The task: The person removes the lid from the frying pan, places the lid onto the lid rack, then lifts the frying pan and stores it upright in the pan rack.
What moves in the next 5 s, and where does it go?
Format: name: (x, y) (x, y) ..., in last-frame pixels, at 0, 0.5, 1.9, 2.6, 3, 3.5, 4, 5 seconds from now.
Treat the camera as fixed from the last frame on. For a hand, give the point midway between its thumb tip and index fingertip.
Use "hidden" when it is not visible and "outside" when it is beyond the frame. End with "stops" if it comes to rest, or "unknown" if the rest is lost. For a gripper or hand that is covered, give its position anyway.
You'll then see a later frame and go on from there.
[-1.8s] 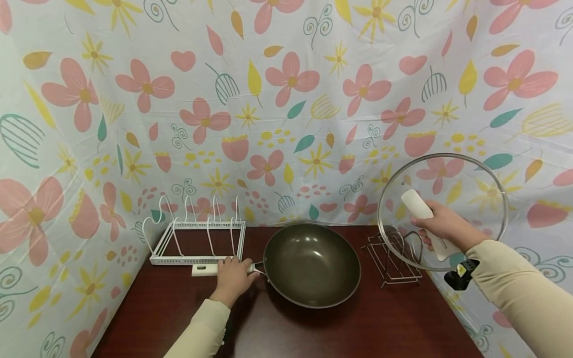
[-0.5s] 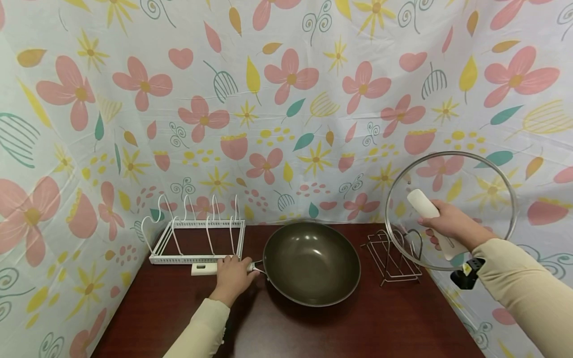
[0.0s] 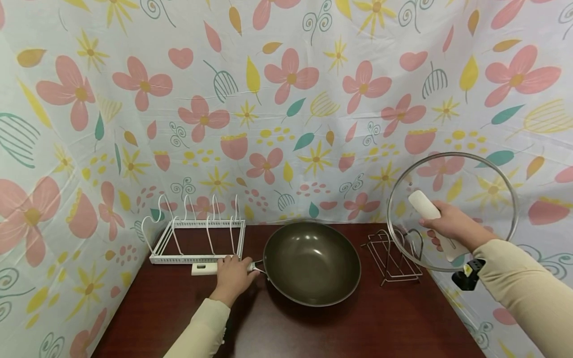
glass lid with white handle: (452, 212) (450, 214) (440, 220) (435, 222) (433, 223) (430, 224) (429, 225) (426, 228)
right hand: (430, 212) (428, 218) (421, 223) (417, 226) (416, 226) (413, 228) stops

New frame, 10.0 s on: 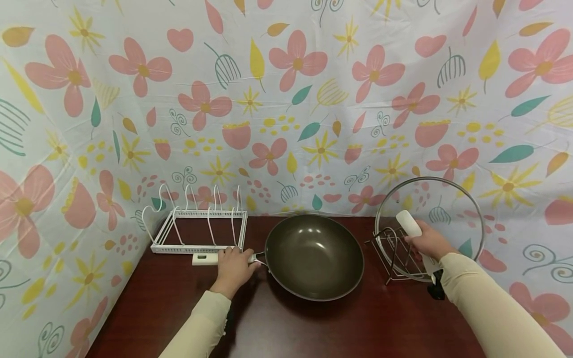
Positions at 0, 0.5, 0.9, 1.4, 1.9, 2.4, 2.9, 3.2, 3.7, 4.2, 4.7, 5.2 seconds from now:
left hand: (266, 259) (266, 259) (266, 259) (266, 259) (266, 260) (266, 259) (266, 260) (265, 260) (265, 261) (258, 260) (246, 260) (238, 259)
right hand: (417, 230) (418, 230) (418, 230) (417, 231) (418, 231) (418, 232) (418, 233) (417, 230) (426, 227) (430, 221) (399, 217) (382, 239)

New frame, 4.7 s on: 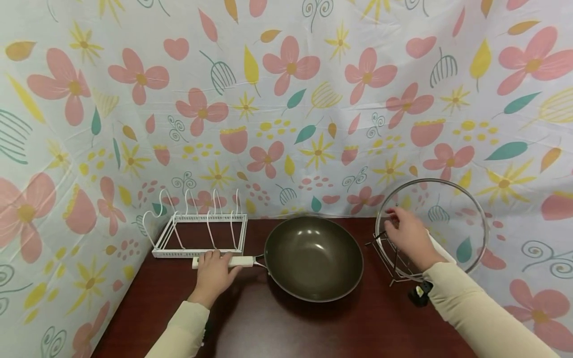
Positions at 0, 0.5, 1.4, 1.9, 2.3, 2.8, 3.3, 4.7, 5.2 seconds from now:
dark frying pan with white handle: (313, 259) (313, 259) (314, 258) (312, 254) (312, 249) (311, 246) (311, 242) stops
left hand: (245, 262) (238, 261) (236, 261) (237, 258) (238, 255) (240, 255) (240, 254) (223, 253) (227, 261)
right hand: (395, 216) (379, 239) (369, 265) (368, 259) (367, 255) (366, 249) (364, 245) unknown

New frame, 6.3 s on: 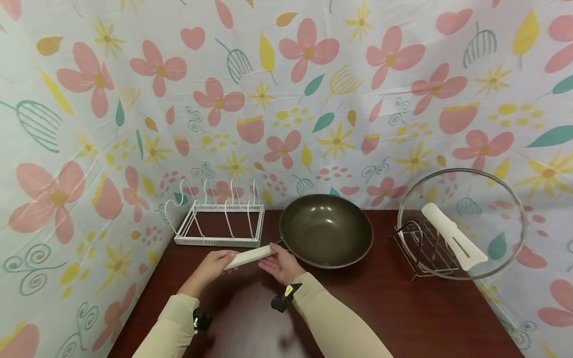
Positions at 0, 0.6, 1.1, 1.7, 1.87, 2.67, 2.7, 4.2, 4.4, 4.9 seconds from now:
dark frying pan with white handle: (326, 231) (326, 230) (325, 229) (323, 228) (322, 228) (318, 227) (318, 227) (309, 225) stops
left hand: (247, 254) (246, 253) (232, 239) (238, 240) (243, 242) (291, 257) (293, 258) (329, 274) (334, 273) (337, 270)
right hand: (278, 247) (276, 248) (278, 251) (285, 259) (287, 261) (298, 270) (299, 270) (331, 278) (339, 278) (351, 284)

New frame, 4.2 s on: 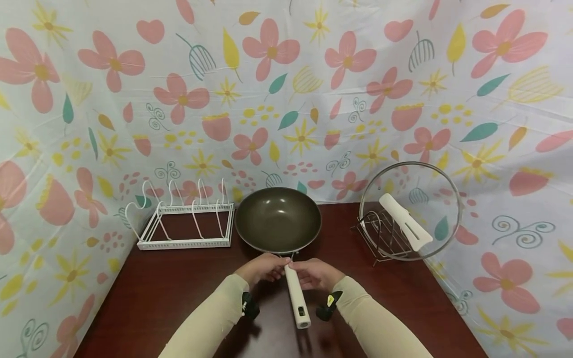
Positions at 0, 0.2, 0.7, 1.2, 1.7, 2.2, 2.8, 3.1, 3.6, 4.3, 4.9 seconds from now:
right hand: (300, 269) (307, 267) (318, 272) (316, 278) (304, 288) (297, 288) (295, 288) (296, 292) (297, 297) stops

